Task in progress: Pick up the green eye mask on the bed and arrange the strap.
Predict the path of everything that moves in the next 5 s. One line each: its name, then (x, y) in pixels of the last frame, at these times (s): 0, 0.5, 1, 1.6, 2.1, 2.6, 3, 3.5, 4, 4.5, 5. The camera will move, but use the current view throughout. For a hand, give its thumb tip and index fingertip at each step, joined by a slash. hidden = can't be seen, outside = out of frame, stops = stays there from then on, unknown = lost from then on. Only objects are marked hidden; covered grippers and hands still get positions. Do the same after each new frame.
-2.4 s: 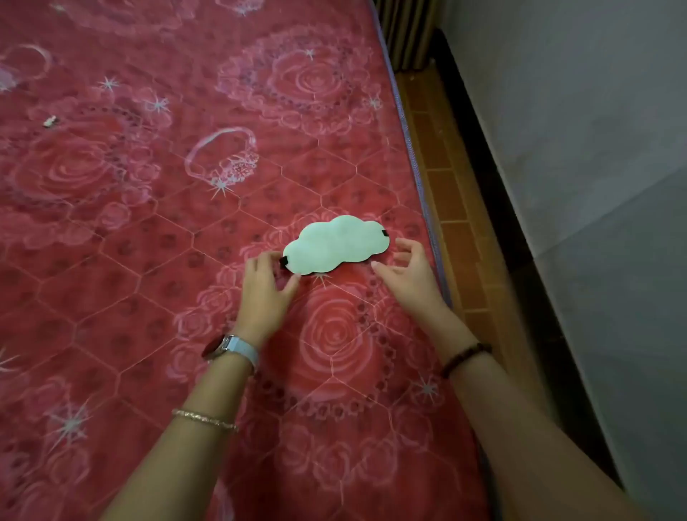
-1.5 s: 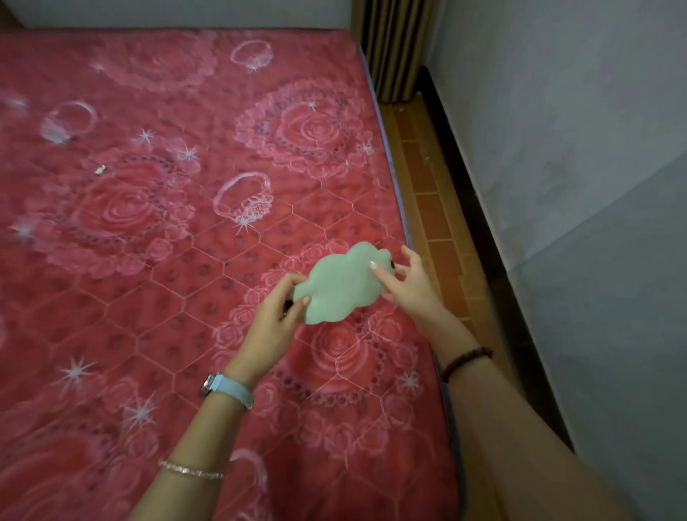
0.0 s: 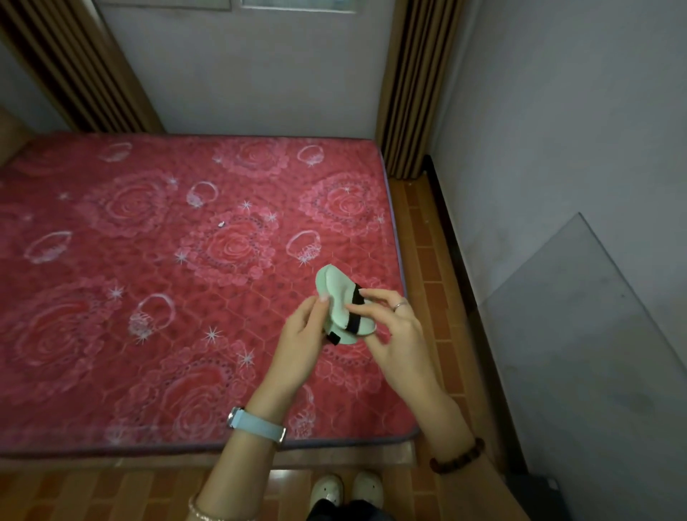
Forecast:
green cloud-shaped eye mask: (343, 304) (341, 295) (343, 298) (284, 280) (274, 279) (282, 279) (311, 280) (320, 294) (338, 314) (345, 334) (334, 330)
left hand: (331, 294)/(346, 310) (331, 292)/(336, 282) (335, 298)/(337, 282) (288, 289)/(283, 275) (291, 290)/(271, 269) (296, 294)/(269, 276) (322, 297)/(289, 280) (338, 307)/(314, 279) (346, 329)/(336, 288) (337, 342)/(335, 312) (328, 316)/(335, 315)
right hand: (359, 329)/(348, 306) (373, 290)/(371, 260) (357, 298)/(358, 277) (367, 303)/(384, 305) (357, 305)/(354, 329) (390, 273)/(362, 258) (360, 282)/(362, 259) (333, 310)/(343, 274) (359, 289)/(352, 273) (364, 311)/(359, 305) (355, 312)/(347, 305)

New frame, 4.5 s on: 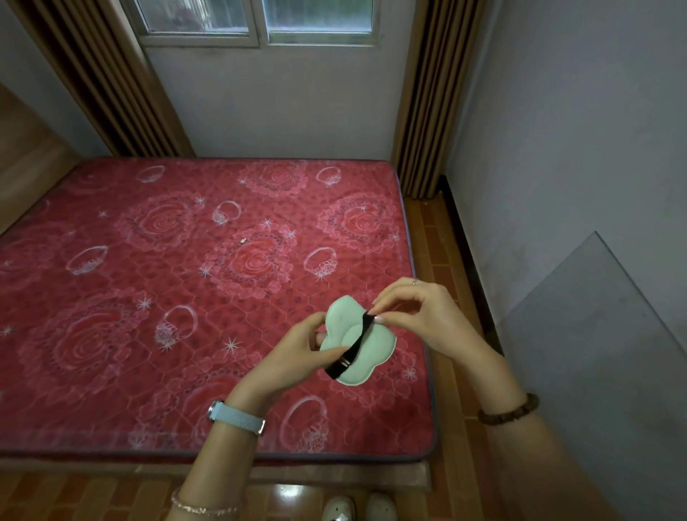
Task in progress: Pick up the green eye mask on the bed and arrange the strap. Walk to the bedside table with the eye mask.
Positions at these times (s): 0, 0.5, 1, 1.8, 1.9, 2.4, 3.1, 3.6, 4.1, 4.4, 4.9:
green cloud-shaped eye mask: (357, 341) (348, 337) (350, 344) (356, 322) (361, 317) (360, 314) (353, 326) (344, 321) (341, 331) (309, 370) (154, 474)
left hand: (350, 348)/(349, 320) (342, 323)/(349, 322) (342, 330)/(357, 324) (344, 306)/(371, 318) (326, 294)/(369, 307) (343, 312)/(353, 307) (332, 310)/(354, 320) (336, 330)/(340, 320) (333, 344)/(334, 325) (296, 379)/(294, 366) (119, 486)/(123, 479)
right hand: (376, 319)/(371, 313) (368, 320)/(360, 313) (375, 320)/(370, 322) (361, 304)/(359, 287) (365, 302)/(365, 288) (370, 298)/(368, 297) (366, 329)/(357, 311) (360, 326)/(357, 288) (364, 308)/(367, 281) (314, 345)/(309, 340) (160, 440)/(157, 438)

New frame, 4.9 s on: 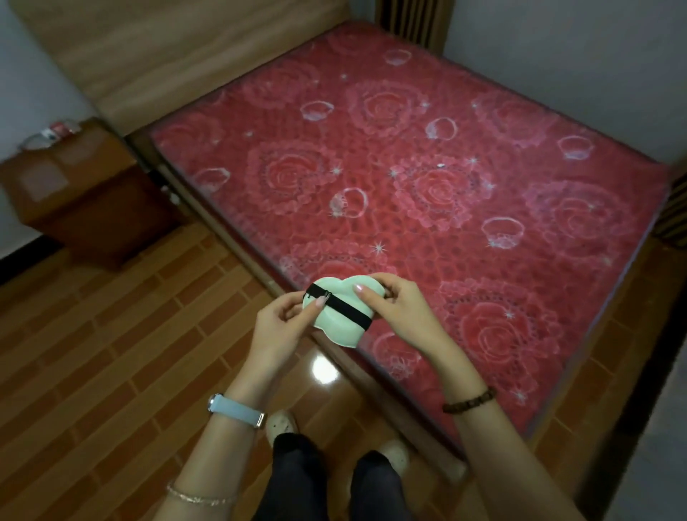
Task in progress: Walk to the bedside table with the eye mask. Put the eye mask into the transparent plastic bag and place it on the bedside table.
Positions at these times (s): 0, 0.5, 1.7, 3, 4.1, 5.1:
green cloud-shaped eye mask: (342, 308) (154, 278) outside outside outside (47, 138)
transparent plastic bag: (43, 179) (43, 179) (43, 179) (43, 179) (43, 179) (56, 174)
left hand: (324, 298)/(325, 295) (121, 274)/(129, 267) outside outside outside (19, 165)/(17, 167)
right hand: (357, 289)/(353, 285) (167, 253)/(168, 253) outside outside outside (46, 133)/(53, 131)

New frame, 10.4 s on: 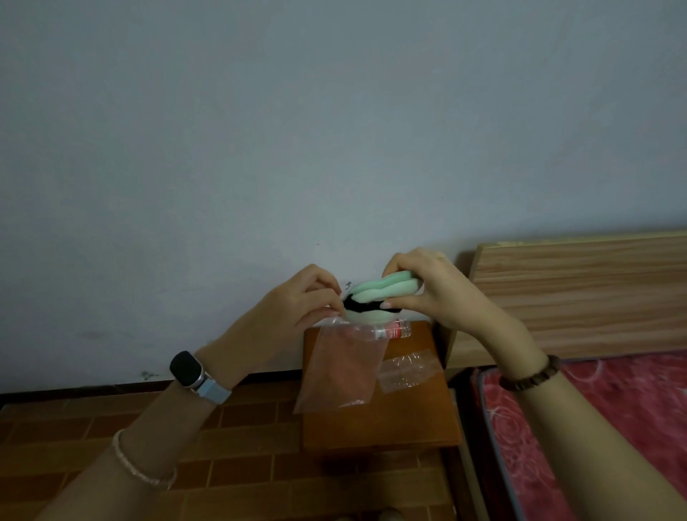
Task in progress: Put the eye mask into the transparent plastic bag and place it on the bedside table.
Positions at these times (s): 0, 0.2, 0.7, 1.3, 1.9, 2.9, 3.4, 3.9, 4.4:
green cloud-shaped eye mask: (379, 297) (376, 305) (363, 314) (369, 334) (358, 353) (365, 351) (366, 348) (366, 345) (366, 356)
transparent plastic bag: (346, 354) (349, 356) (347, 359) (354, 378) (351, 375) (365, 343) (364, 337) (364, 336) (366, 356)
left hand: (335, 311)/(339, 307) (334, 314)/(340, 313) (332, 305)/(336, 305) (346, 327)/(344, 303) (327, 311)/(344, 328) (344, 292)/(348, 301) (346, 307)/(347, 311) (325, 300)/(335, 295) (326, 315)/(336, 310)
right hand: (380, 305)/(384, 287) (378, 307)/(377, 287) (376, 312)/(377, 286) (377, 316)/(383, 293) (368, 316)/(360, 314) (364, 291)/(366, 292) (367, 295)/(368, 308) (378, 293)/(377, 300) (380, 314)/(379, 311)

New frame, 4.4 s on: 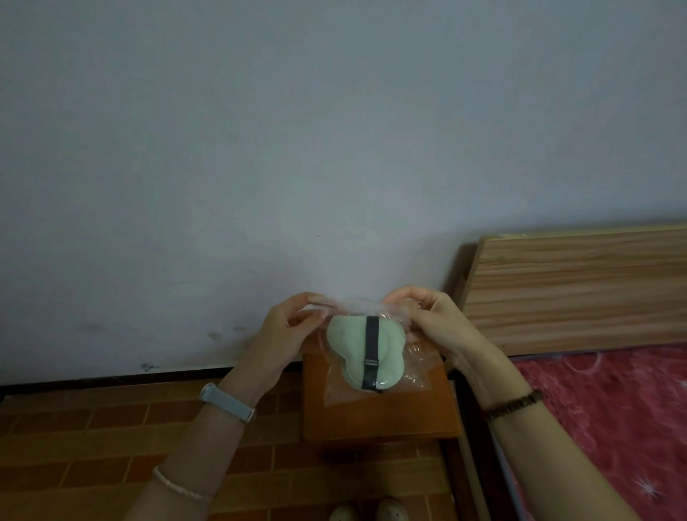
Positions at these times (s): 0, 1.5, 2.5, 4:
green cloud-shaped eye mask: (368, 351) (355, 334) (354, 360) (336, 357)
transparent plastic bag: (368, 351) (357, 337) (352, 362) (336, 357)
left hand: (328, 309)/(338, 305) (342, 352)/(344, 328) (339, 372)/(330, 363) (325, 359)/(317, 354)
right hand: (383, 309)/(382, 306) (385, 300)/(367, 329) (367, 363)/(367, 359) (349, 360)/(353, 355)

